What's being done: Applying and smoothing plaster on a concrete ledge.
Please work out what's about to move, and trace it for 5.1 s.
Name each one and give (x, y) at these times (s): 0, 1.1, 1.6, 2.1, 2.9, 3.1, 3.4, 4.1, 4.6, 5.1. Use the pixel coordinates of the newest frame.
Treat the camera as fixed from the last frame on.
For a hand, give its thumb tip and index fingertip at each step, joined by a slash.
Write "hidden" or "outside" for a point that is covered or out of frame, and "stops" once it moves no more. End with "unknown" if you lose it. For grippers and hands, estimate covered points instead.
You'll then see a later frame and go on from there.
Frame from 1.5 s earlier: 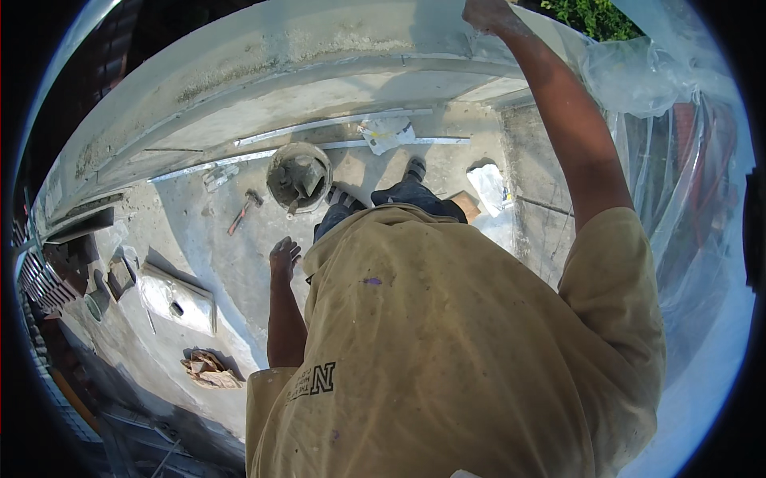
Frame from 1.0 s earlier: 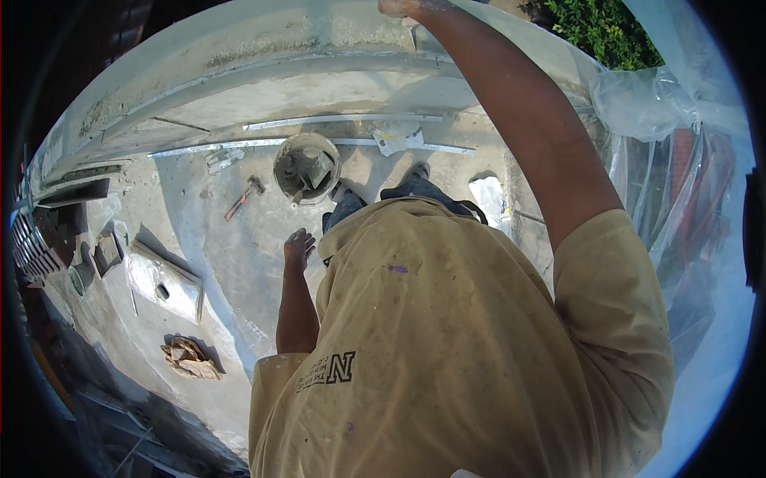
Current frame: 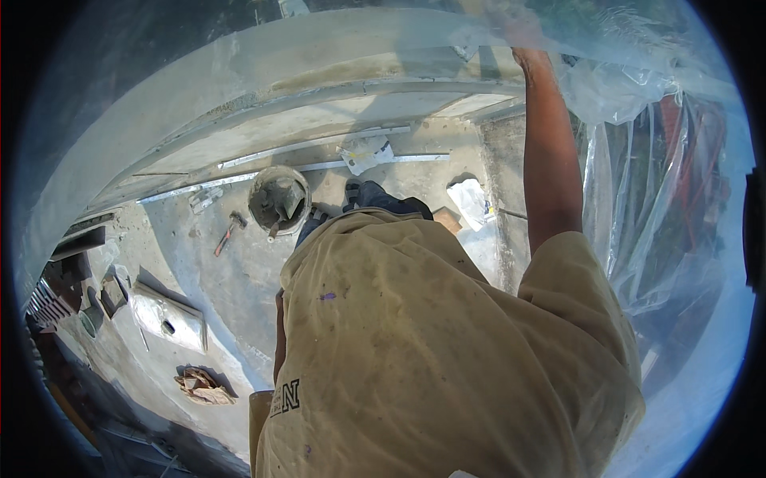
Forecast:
metal putty knife: (472, 42) (342, 201) (371, 202) (346, 210) (226, 201) (249, 204) (262, 227) (242, 229) (234, 250) (262, 211)
green rectangular plastering trowel: (291, 198) (291, 198) (296, 196) (273, 213) (214, 213) (199, 222) (195, 226) (216, 245) (229, 255) (224, 267)
left hand: (287, 272)/(287, 268) (302, 240)/(313, 242) (307, 200)/(308, 201) (285, 236)/(289, 234) (248, 240)/(229, 222) (219, 236)/(215, 225) (221, 234)/(212, 226) (229, 255)/(228, 244) (252, 264)/(241, 251) (227, 283)/(220, 269)
right hand: (502, 11)/(508, 13) (338, 218)/(339, 202) (375, 225)/(372, 214) (342, 219)/(344, 212) (231, 246)/(236, 220) (271, 247)/(263, 222) (296, 252)/(275, 228) (273, 242)/(247, 227) (256, 262)/(243, 243) (271, 232)/(273, 228)

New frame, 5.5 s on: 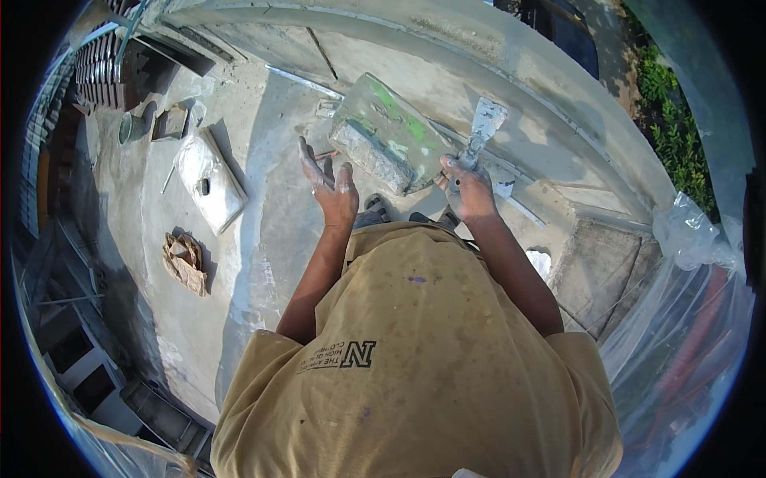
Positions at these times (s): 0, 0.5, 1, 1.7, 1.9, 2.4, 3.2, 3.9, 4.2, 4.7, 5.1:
metal putty knife: (478, 137) (418, 156) (431, 172) (455, 147) (439, 161) (442, 132) (426, 154) (431, 124) (466, 185) (434, 146) (431, 161)
green rectangular plastering trowel: (387, 135) (369, 131) (360, 144) (395, 179) (379, 171) (393, 172) (390, 146) (395, 165) (376, 159) (383, 179) (336, 154)
left hand: (351, 161)/(322, 139) (376, 139)/(378, 131) (358, 152)/(362, 145) (371, 160)/(382, 159) (356, 158)/(370, 156) (370, 161)/(384, 159) (377, 141)/(377, 135) (365, 149)/(383, 147) (349, 152)/(365, 143) (360, 161)/(376, 162) (313, 164)/(331, 154)
right hand: (446, 162)/(451, 155) (426, 193)/(436, 177) (457, 195)/(457, 172) (465, 168)/(464, 147) (460, 185)/(459, 161) (462, 155)/(461, 137) (442, 176)/(443, 154) (459, 136)/(452, 140) (487, 187)/(481, 196) (439, 162)/(441, 152) (433, 175)/(436, 165)

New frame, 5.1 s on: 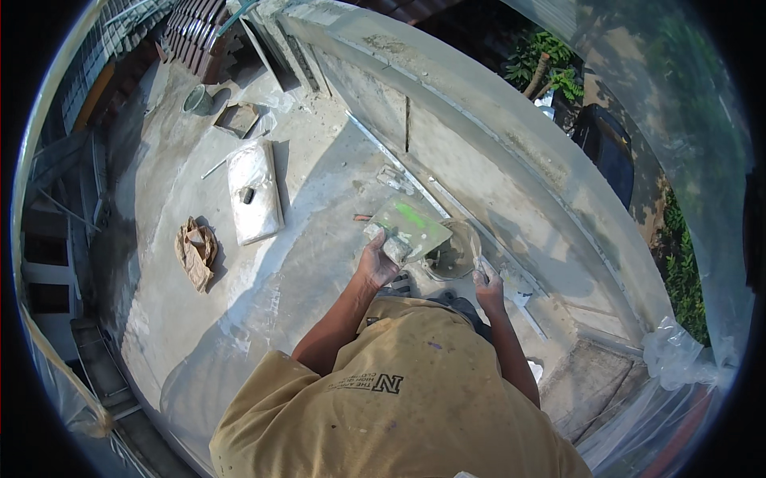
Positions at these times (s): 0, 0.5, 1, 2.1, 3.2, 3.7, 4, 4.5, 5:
metal putty knife: (478, 261) (413, 258) (349, 205) (292, 244) (248, 194) (254, 193) (255, 192) (257, 189) (249, 185)
green rectangular plastering trowel: (406, 228) (398, 213) (364, 135) (461, 76) (371, 38) (379, 23) (359, 19) (370, 27) (342, 29)
left hand: (384, 229)/(401, 226) (376, 219)/(399, 217) (345, 167)/(360, 173) (296, 248)/(295, 253) (256, 187)/(256, 192) (262, 186)/(261, 191) (263, 186)/(263, 191) (264, 183)/(264, 188) (257, 177)/(259, 182)
right hand: (476, 272)/(480, 265) (406, 264)/(409, 251) (361, 155)/(374, 146) (454, 64)/(466, 65) (373, 27)/(388, 26) (371, 24)/(381, 15) (365, 24)/(368, 11) (379, 30)/(375, 17) (369, 26)/(355, 21)

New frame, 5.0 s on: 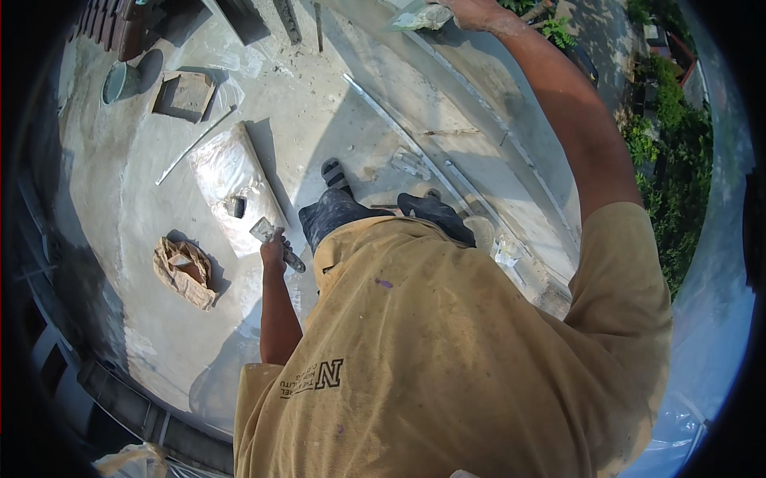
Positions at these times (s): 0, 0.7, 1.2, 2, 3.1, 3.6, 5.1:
metal putty knife: (274, 241) (343, 280) (299, 261) (360, 305) (432, 326) (452, 317) (490, 313)
green rectangular plastering trowel: (420, 17) (507, 76) (511, 108) (583, 226) (594, 259) (602, 288) (615, 314)
left hand: (282, 229)/(284, 232) (354, 274)/(356, 280) (310, 250)/(312, 254) (371, 298)/(369, 301) (439, 317)/(436, 320) (459, 313)/(455, 315) (495, 309)/(491, 312)
right hand: (474, 34)/(448, 14) (538, 83)/(515, 66) (544, 123)/(528, 107) (596, 232)/(593, 217) (604, 264)/(600, 255) (606, 295)/(604, 288) (615, 313)/(620, 313)

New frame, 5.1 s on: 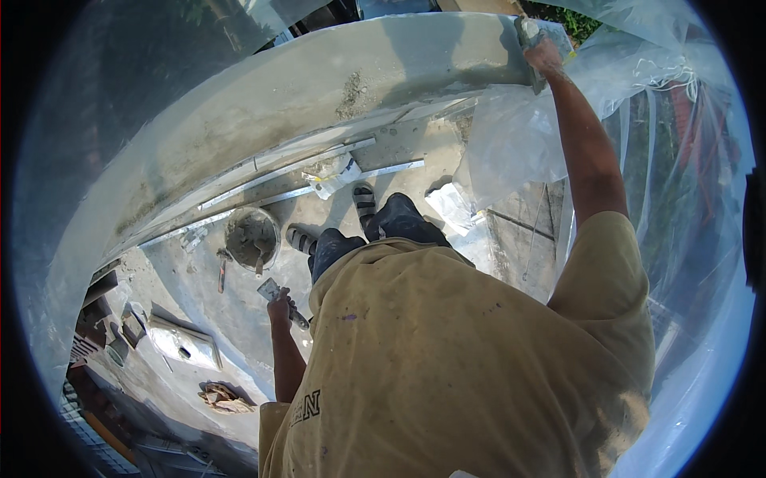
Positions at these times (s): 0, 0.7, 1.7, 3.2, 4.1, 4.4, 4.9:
metal putty knife: (279, 300) (271, 302) (271, 357) (183, 362) (168, 363) (162, 363) (164, 349)
green rectangular plastering trowel: (533, 50) (438, 79) (309, 91) (95, 221) (76, 253) (64, 287) (101, 300)
left hand: (285, 289)/(288, 293) (276, 292)/(280, 296) (271, 347)/(274, 348) (183, 356)/(187, 359) (166, 356)/(168, 359) (160, 356)/(163, 358) (160, 345)/(162, 341)
right hand: (525, 47)/(539, 37) (411, 47)/(422, 34) (278, 82)/(298, 58) (88, 224)/(91, 207) (71, 257)/(71, 243) (59, 292)/(57, 277) (95, 302)/(95, 286)

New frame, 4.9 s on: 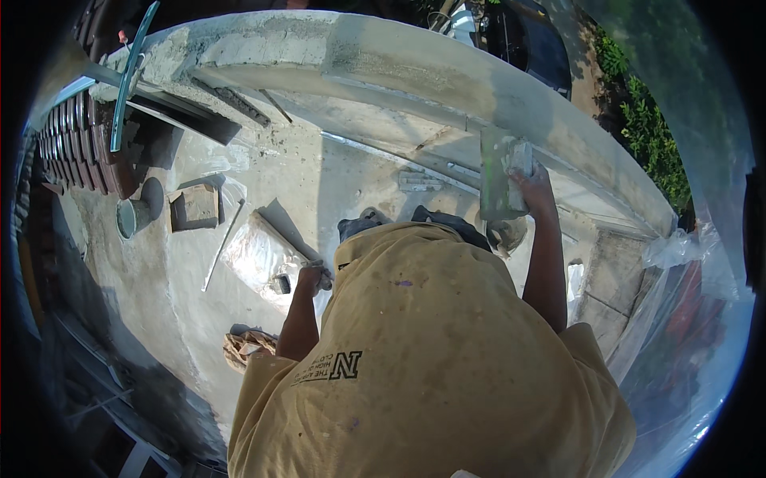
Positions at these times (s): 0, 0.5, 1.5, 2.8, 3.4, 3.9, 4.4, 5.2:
metal putty knife: (321, 272) (335, 205) (467, 241) (511, 216) (485, 209) (397, 253) (321, 305) (314, 231)
green rectangular plastering trowel: (504, 172) (525, 188) (530, 203) (535, 217) (516, 228) (554, 208) (561, 140) (525, 155)
left hand: (321, 265)/(323, 260) (345, 210)/(331, 200) (471, 240)/(465, 249) (511, 229)/(503, 222) (483, 231)/(482, 214) (413, 256)/(401, 241) (326, 306)/(322, 300) (318, 235)/(319, 233)
right hand: (511, 168)/(515, 154) (545, 203)/(542, 191) (537, 226)/(536, 216) (533, 231)/(545, 217) (531, 230)/(530, 221) (561, 218)/(564, 202) (560, 152)/(565, 141) (519, 162)/(520, 145)

